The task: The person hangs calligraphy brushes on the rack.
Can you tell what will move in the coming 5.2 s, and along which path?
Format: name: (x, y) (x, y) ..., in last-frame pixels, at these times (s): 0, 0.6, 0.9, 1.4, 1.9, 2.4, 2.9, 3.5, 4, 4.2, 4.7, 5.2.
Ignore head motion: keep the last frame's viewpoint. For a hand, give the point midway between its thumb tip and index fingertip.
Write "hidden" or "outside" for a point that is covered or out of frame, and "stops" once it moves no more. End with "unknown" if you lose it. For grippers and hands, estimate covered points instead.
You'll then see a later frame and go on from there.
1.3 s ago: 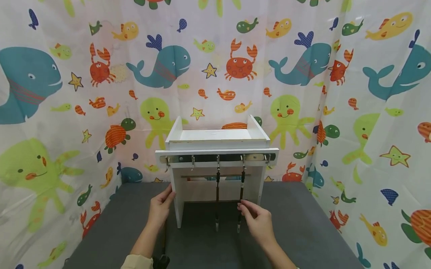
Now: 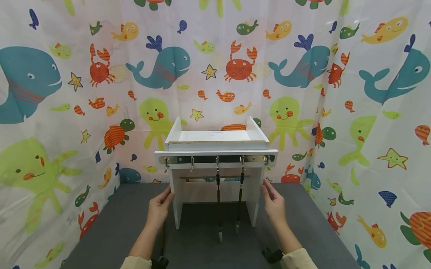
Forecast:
left hand: (175, 188) (176, 187) (175, 187) (163, 189) (163, 198) (162, 208) (163, 218) (166, 226) (168, 226) (168, 226) (166, 227) (163, 225)

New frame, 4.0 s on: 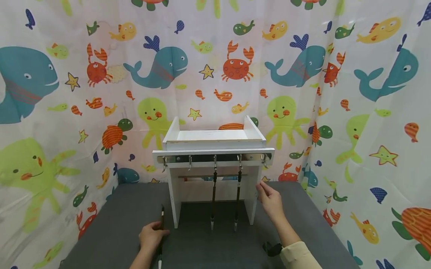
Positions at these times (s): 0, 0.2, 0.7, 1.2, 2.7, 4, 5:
brown calligraphy brush with white tip: (161, 236) (162, 236) (162, 236) (159, 234) (156, 225) (156, 217) (167, 214)
left hand: (167, 225) (167, 225) (164, 227) (161, 224) (157, 211) (159, 201) (173, 202)

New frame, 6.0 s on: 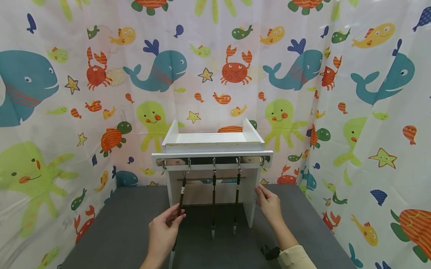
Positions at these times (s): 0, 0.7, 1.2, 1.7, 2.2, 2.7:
brown calligraphy brush with white tip: (178, 218) (180, 217) (180, 216) (181, 214) (186, 206) (189, 202)
left hand: (185, 208) (187, 206) (187, 205) (188, 206) (191, 204) (191, 201)

